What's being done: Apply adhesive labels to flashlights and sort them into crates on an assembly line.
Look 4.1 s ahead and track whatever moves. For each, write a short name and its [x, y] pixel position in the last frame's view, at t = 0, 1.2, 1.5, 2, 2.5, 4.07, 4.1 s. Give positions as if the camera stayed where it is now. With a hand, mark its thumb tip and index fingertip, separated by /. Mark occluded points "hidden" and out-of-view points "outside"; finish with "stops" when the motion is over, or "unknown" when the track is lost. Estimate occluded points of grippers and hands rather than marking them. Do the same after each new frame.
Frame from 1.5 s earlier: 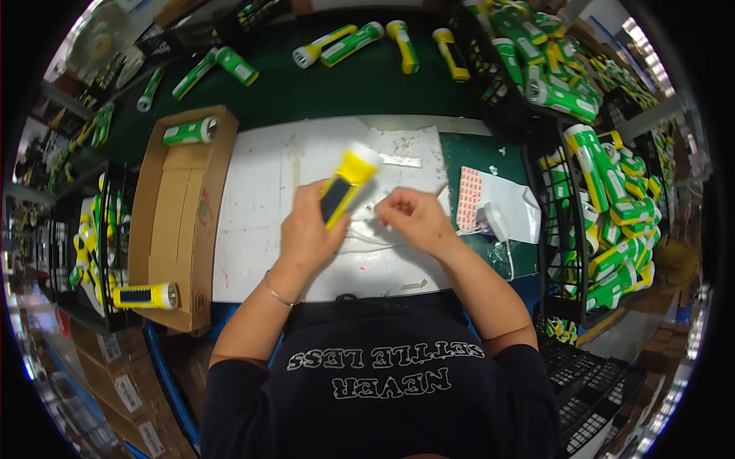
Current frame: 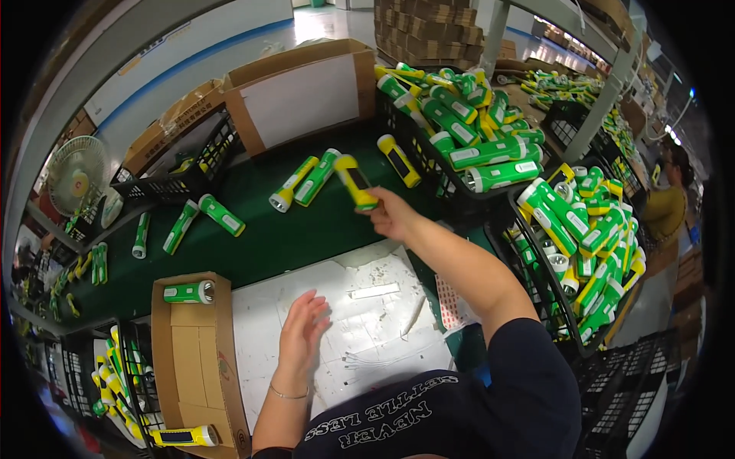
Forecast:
green and yellow flashlight: [356, 184] [354, 336] [358, 347] [352, 353] [358, 361] [344, 341] [343, 341]
left hand: [306, 305]/[313, 292] [344, 311]/[359, 314] [338, 323]/[358, 322] [357, 335]/[355, 325] [334, 378]/[326, 360] [346, 352]/[326, 325] [346, 351]/[326, 326]
right hand: [367, 195]/[362, 209] [385, 344]/[384, 346] [374, 362]/[382, 360] [372, 352]/[400, 348] [399, 356]/[382, 319] [366, 339]/[363, 336] [366, 339]/[363, 336]

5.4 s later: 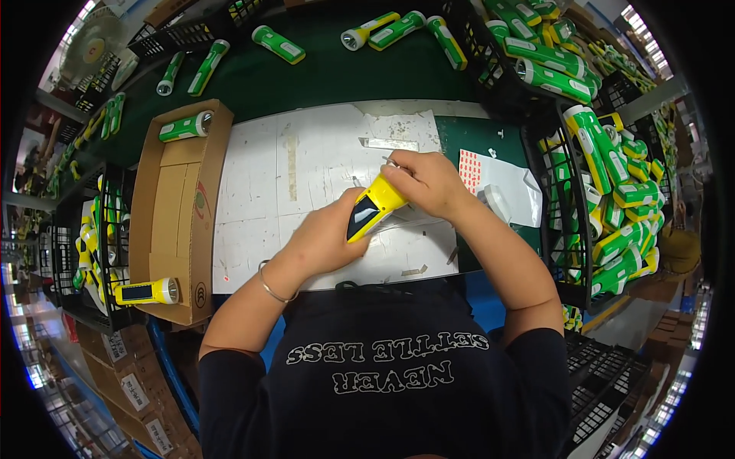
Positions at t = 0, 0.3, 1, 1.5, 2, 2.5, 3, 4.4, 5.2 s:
green and yellow flashlight: [374, 207] [380, 207] [371, 253] [381, 202] [362, 206] [372, 189] [570, 47] hidden hidden
green and yellow flashlight: [447, 42] [447, 42] [447, 42] [447, 42] [447, 42] [447, 42] [447, 42] [363, 164] [366, 188]
left hand: [372, 244]/[376, 201] [375, 240]/[367, 195] [386, 266]/[398, 245] [378, 229]/[367, 194] [369, 180]/[377, 177] [369, 161]/[381, 164] [338, 153]/[364, 138] [356, 126]/[381, 135] [362, 159]/[373, 162]
right hand: [390, 181]/[391, 178] [393, 169]/[393, 173] [404, 198]/[389, 185] [389, 165]/[394, 172] [426, 167]/[410, 184] [369, 242]/[373, 244] [563, 42]/[550, 58] [382, 189]/[371, 190] [384, 222]/[391, 218]

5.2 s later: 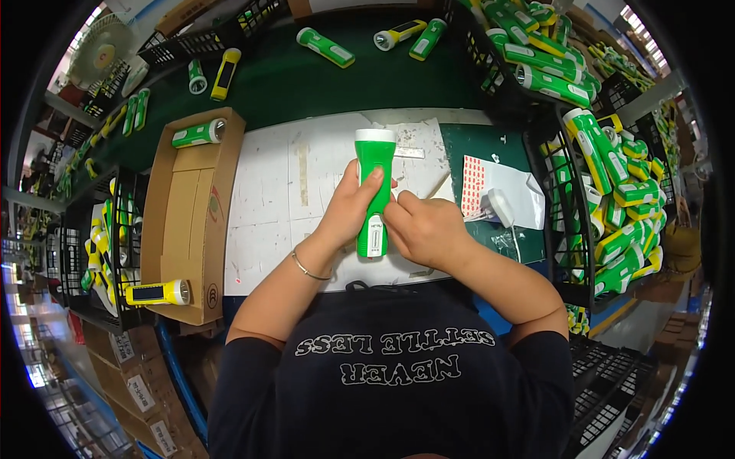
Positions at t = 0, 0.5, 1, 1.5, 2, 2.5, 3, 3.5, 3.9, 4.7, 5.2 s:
green and yellow flashlight: [373, 193] [372, 195] [373, 211] [344, 196] [355, 193] [370, 180] [447, 57] outside outside hidden hidden
green and yellow flashlight: [427, 39] [427, 39] [427, 39] [427, 39] [427, 39] [427, 39] [427, 39] [427, 39] [436, 27] [336, 166] [344, 171]
white multi-plug charging cable: [407, 223] [407, 223] [407, 223] [407, 223] [381, 211] [393, 208] [382, 222] stops
left hand: [369, 163]/[380, 166] [379, 179]/[380, 165] [368, 229]/[365, 194] [351, 222]/[339, 193] [364, 211]/[350, 186] [364, 200]/[348, 165] [346, 151]/[348, 130] [350, 167]/[347, 148] [349, 166]/[349, 150] [331, 149]/[353, 154] [344, 154]/[362, 162]
right hand: [391, 223]/[397, 219] [374, 223]/[405, 228] [409, 215]/[400, 166] [384, 203]/[381, 169] [380, 190]/[380, 194] [390, 189]/[392, 193] [442, 86]/[444, 102] [480, 5]/[501, 9] [434, 63]/[452, 60] [393, 223]/[395, 203] [393, 213]/[394, 208]

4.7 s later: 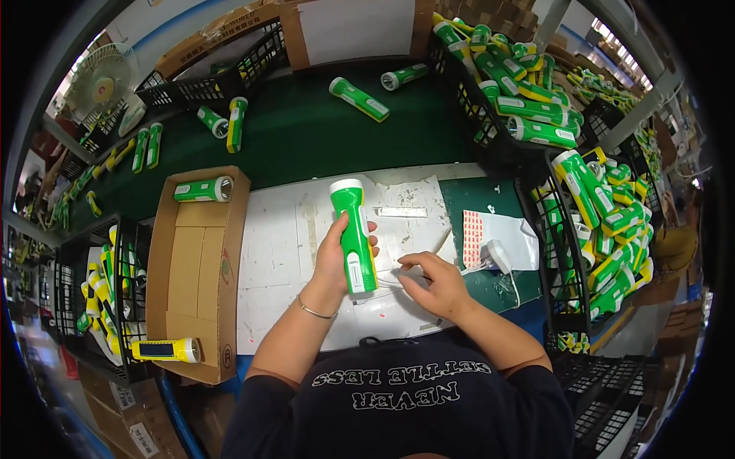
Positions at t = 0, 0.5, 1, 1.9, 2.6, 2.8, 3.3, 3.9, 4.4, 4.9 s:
green and yellow flashlight: [354, 235] [362, 239] [355, 240] [371, 264] [343, 257] [341, 255] [366, 254] [334, 236] [562, 111] hidden
white multi-plug charging cable: [390, 281] [390, 281] [390, 281] [390, 281] [369, 283] [376, 282] [393, 276] [393, 279] [412, 288] [412, 288]
left hand: [340, 213]/[361, 216] [353, 217]/[370, 224] [336, 215]/[361, 217] [365, 279]/[360, 249] [348, 284]/[333, 249] [350, 281]/[332, 245] [371, 279]/[353, 243] [352, 248]/[331, 224] [352, 239]/[351, 212] [354, 237]/[358, 218]
right hand: [403, 282]/[404, 263] [403, 273]/[403, 268] [383, 312]/[392, 307] [397, 272]/[387, 225] [367, 281]/[370, 270] [373, 271]/[377, 267] [388, 258]/[391, 263] [387, 271]/[393, 264] [550, 123]/[536, 138] [591, 131]/[594, 139]

